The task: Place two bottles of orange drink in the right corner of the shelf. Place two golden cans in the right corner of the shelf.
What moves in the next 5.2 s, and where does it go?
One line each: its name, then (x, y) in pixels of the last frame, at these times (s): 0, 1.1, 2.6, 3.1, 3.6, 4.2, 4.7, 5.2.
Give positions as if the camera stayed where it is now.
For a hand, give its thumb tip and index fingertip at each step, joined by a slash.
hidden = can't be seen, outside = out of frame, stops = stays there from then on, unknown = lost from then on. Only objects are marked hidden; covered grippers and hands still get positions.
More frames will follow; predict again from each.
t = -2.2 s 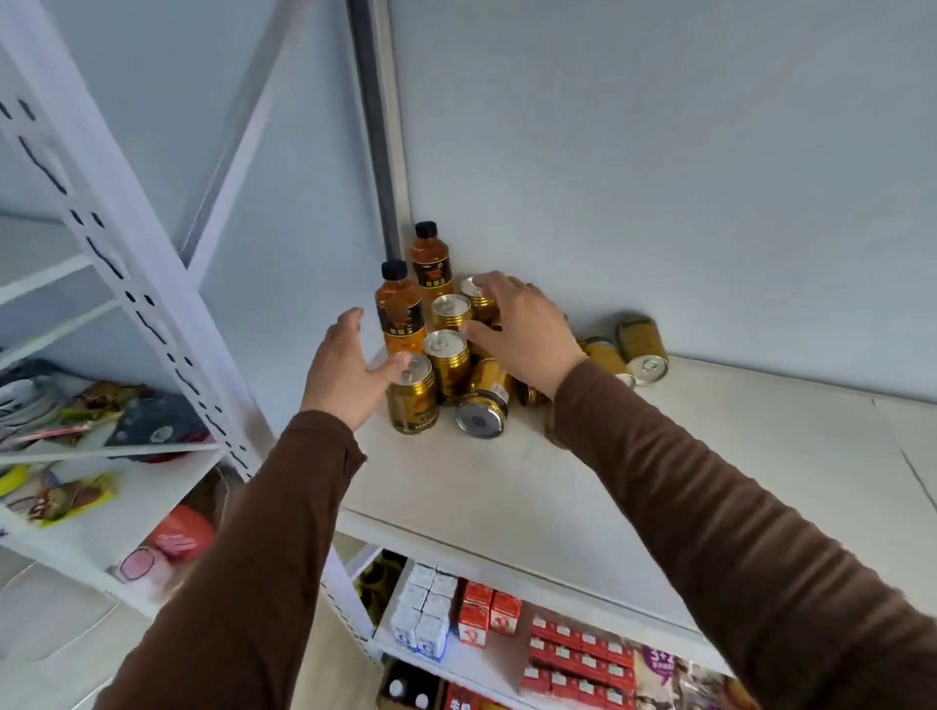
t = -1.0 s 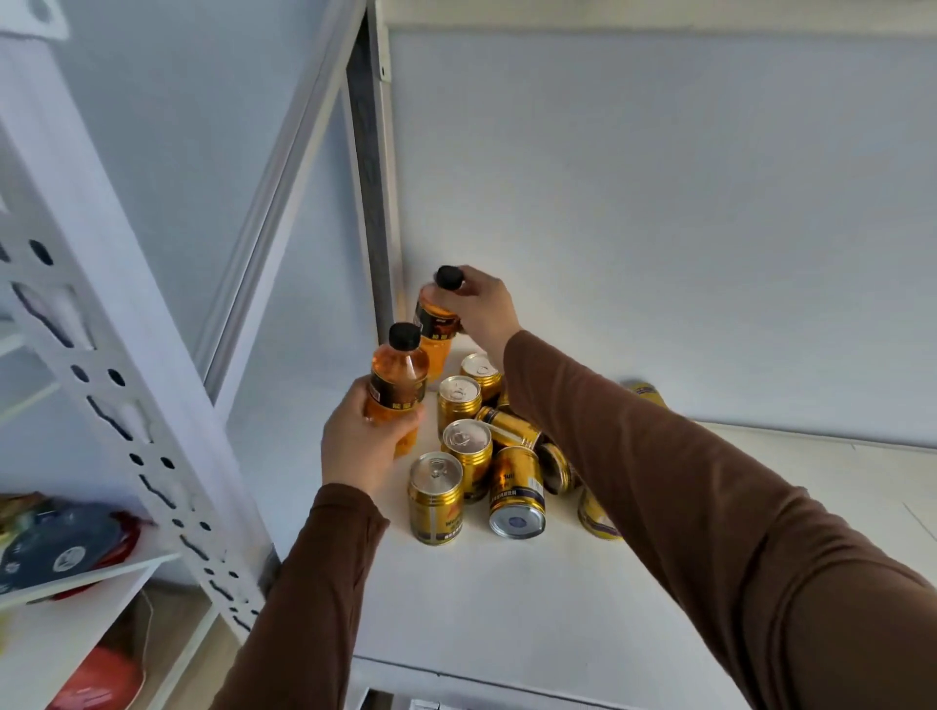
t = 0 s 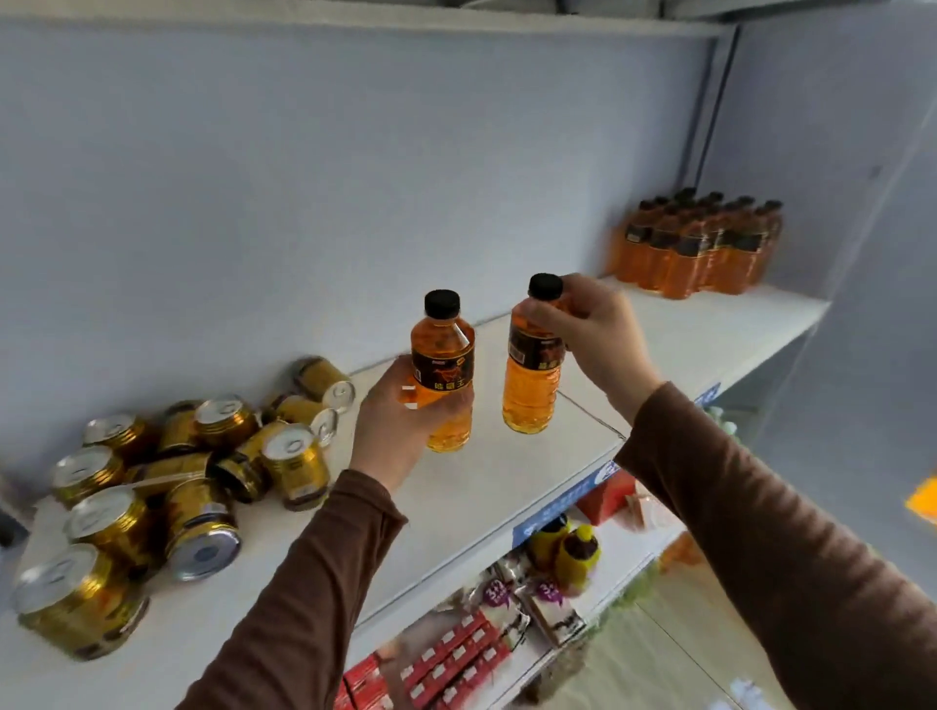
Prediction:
orange drink bottle: (444, 372) (762, 291) (718, 262) (709, 267) stops
orange drink bottle: (536, 356) (848, 286) (747, 252) (737, 254) (736, 256) stops
left hand: (468, 389)/(441, 364) (783, 301)/(760, 288) (739, 284)/(707, 272) (723, 294)/(699, 279) (722, 299)/(695, 283) (713, 301)/(688, 281) (704, 305)/(678, 281) (662, 397)/(626, 366)
right hand: (525, 304)/(534, 298) (842, 248)/(841, 247) (745, 222)/(732, 207) (737, 222)/(728, 210) (741, 221)/(728, 207) (748, 219)/(736, 198) (741, 258)/(725, 239) (682, 366)/(653, 341)

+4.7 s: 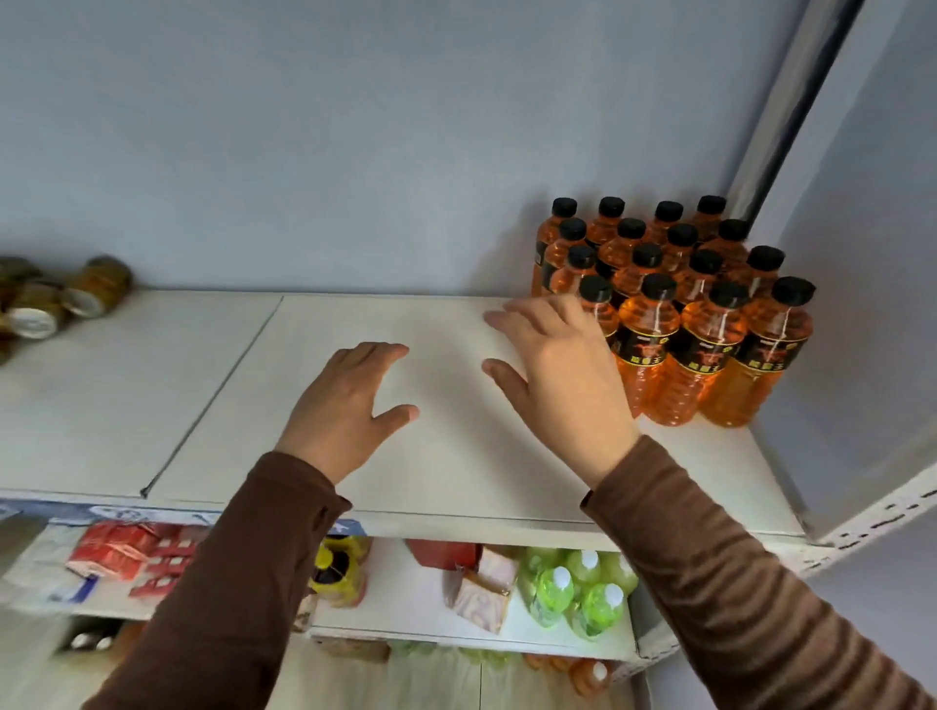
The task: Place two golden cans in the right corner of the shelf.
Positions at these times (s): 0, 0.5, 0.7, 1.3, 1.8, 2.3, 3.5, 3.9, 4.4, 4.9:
golden can: hidden outside outside outside outside outside (56, 345) (106, 353) (253, 389) (384, 327)
golden can: (97, 287) (97, 287) (97, 287) (97, 287) (91, 280) (112, 308) (102, 356) (147, 377) (327, 422) (459, 333)
left hand: (413, 404)/(404, 347) (100, 481)/(92, 417) outside outside outside outside (57, 374)/(52, 336) (104, 391)/(107, 345) (260, 438)/(256, 380) (398, 364)/(390, 318)
right hand: (494, 361)/(499, 314) (171, 462)/(184, 409) (49, 481)/(68, 425) outside (41, 285)/(98, 268) (74, 320)/(105, 287) (57, 345)/(100, 320) (104, 370)/(155, 339) (289, 416)/(339, 374) (443, 320)/(478, 298)

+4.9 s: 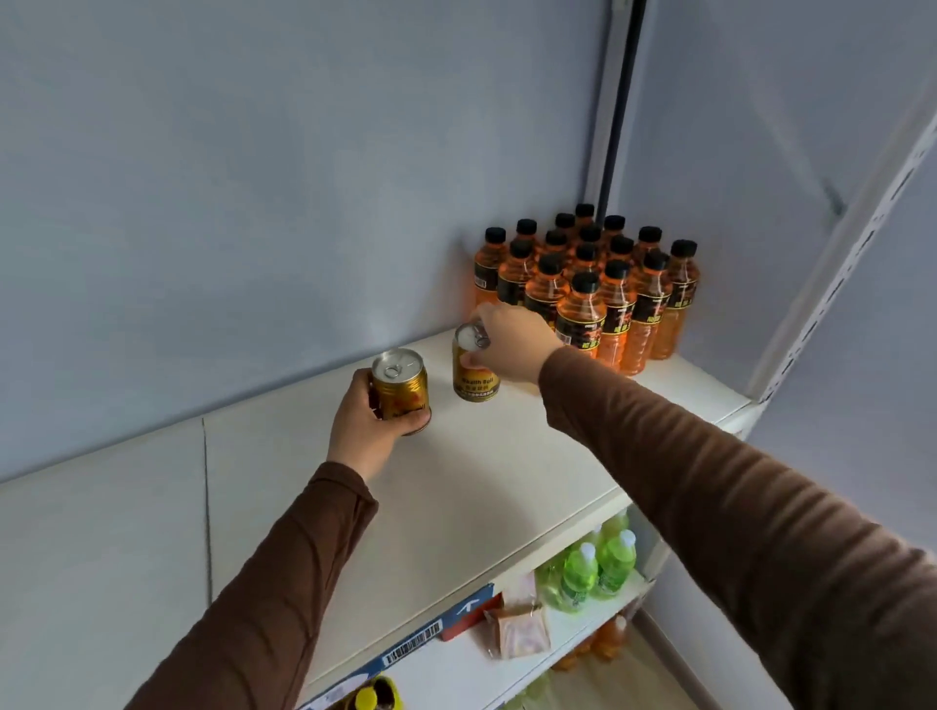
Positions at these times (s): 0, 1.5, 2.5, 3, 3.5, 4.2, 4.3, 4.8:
golden can: (400, 386) (423, 335) stops
golden can: (474, 363) (460, 325) (462, 319) stops
left hand: (430, 417)/(396, 377) (445, 365)/(414, 340) (380, 413)/(342, 372) (139, 578)/(78, 517) outside outside outside outside
right hand: (463, 355)/(479, 326) (471, 309)/(453, 291) (415, 331)/(398, 299) (214, 510)/(202, 449) outside outside outside outside

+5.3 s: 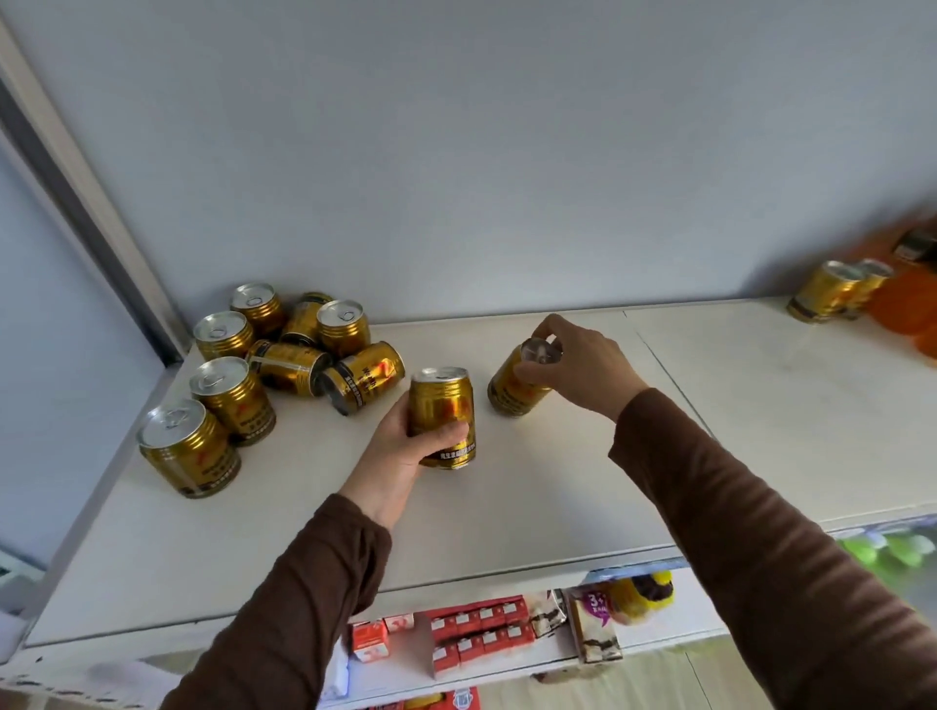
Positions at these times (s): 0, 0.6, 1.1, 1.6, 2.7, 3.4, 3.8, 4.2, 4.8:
golden can: (442, 417) (465, 420) (521, 404) (750, 406) (769, 304) (746, 298) stops
golden can: (523, 376) (536, 388) (594, 386) (831, 401) (800, 295) (781, 298) stops
left hand: (470, 431)/(453, 387) (495, 462)/(459, 407) (543, 445)/(512, 399) (778, 450)/(738, 406) (797, 333)/(759, 302) (770, 328)/(737, 299) (767, 329)/(739, 300) (761, 336)/(729, 300) (715, 378)/(680, 336)
right hand: (519, 367)/(534, 345) (526, 391)/(539, 335) (587, 385)/(600, 345) (841, 400)/(848, 355) (818, 290)/(802, 259) (800, 287)/(796, 272) (799, 288)/(782, 262) (806, 287)/(788, 259) (776, 338)/(754, 299)

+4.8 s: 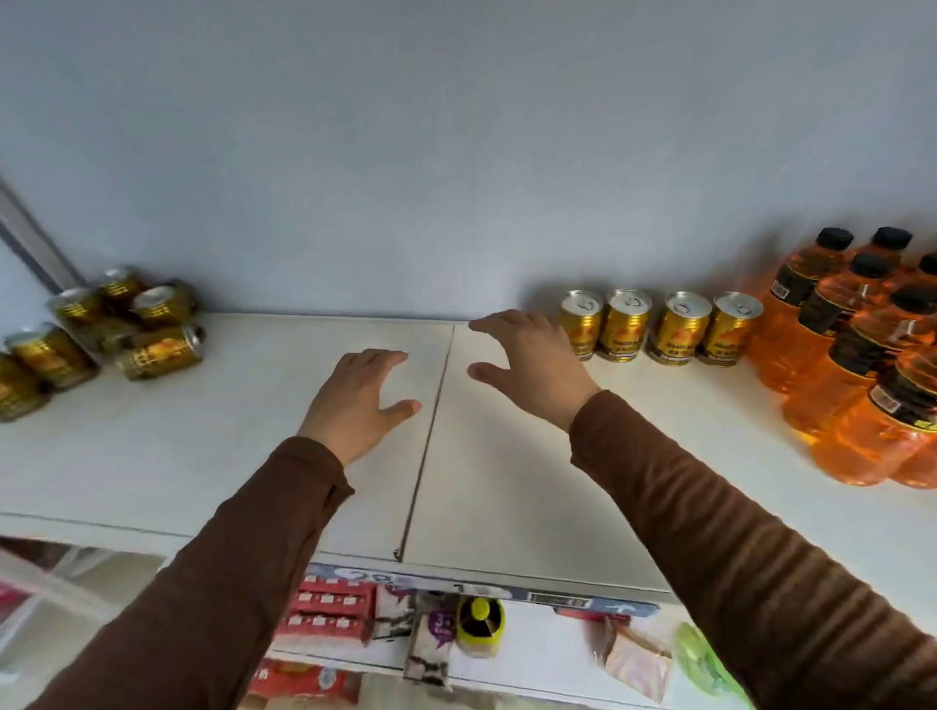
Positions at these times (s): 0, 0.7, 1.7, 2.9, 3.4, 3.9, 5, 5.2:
golden can: (15, 388) (15, 388) (18, 379) (297, 469) (537, 483) (641, 410) (689, 363) (691, 362)
golden can: (53, 356) (53, 356) (49, 358) (355, 529) (631, 543) (743, 415) (750, 367) (751, 364)
left hand: (416, 399)/(403, 352) (49, 445)/(35, 393) (24, 402)/outside (286, 536)/(296, 468) (543, 552)/(533, 481) (654, 459)/(638, 393) (710, 399)/(678, 352) (715, 394)/(679, 351)
right hand: (470, 365)/(474, 321) (112, 423)/(128, 370) (29, 370)/(46, 324) (325, 520)/(393, 465) (605, 540)/(663, 485) (726, 415)/(762, 370) (747, 343)/(759, 333) (739, 342)/(756, 323)

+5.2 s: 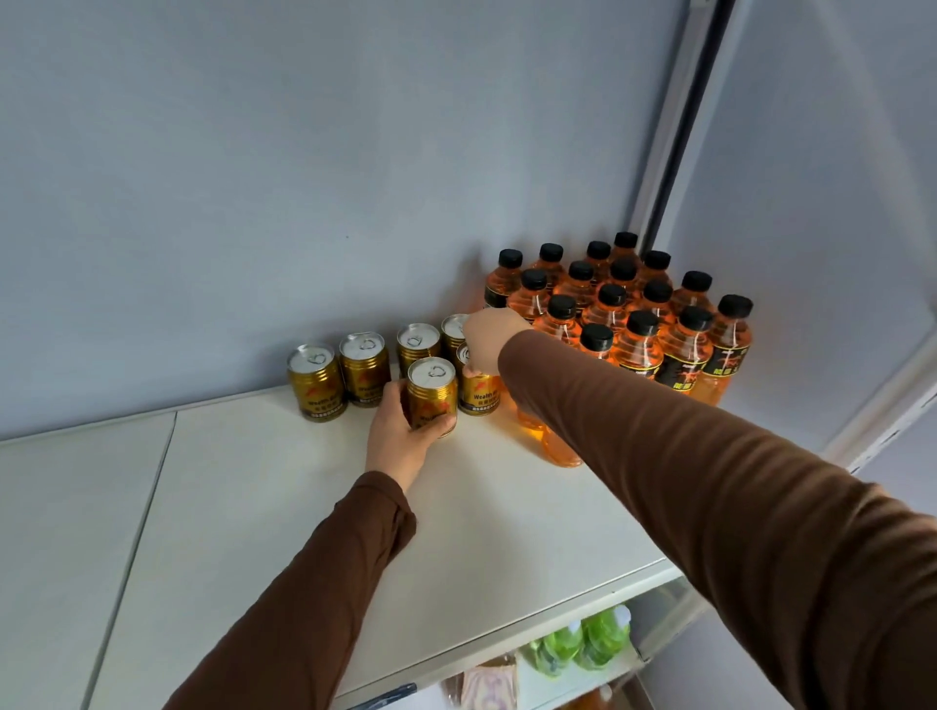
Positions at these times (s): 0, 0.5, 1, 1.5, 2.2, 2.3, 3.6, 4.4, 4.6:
left hand: (457, 417)/(422, 383) (455, 412)/(419, 381) (458, 409)/(422, 379) (427, 441)/(398, 391) (68, 623)/(36, 538) outside outside outside outside
right hand: (465, 364)/(477, 342) (466, 367)/(478, 344) (474, 366)/(478, 344) (455, 346)/(457, 328) (152, 579)/(154, 494) (42, 641)/(51, 543) outside outside outside

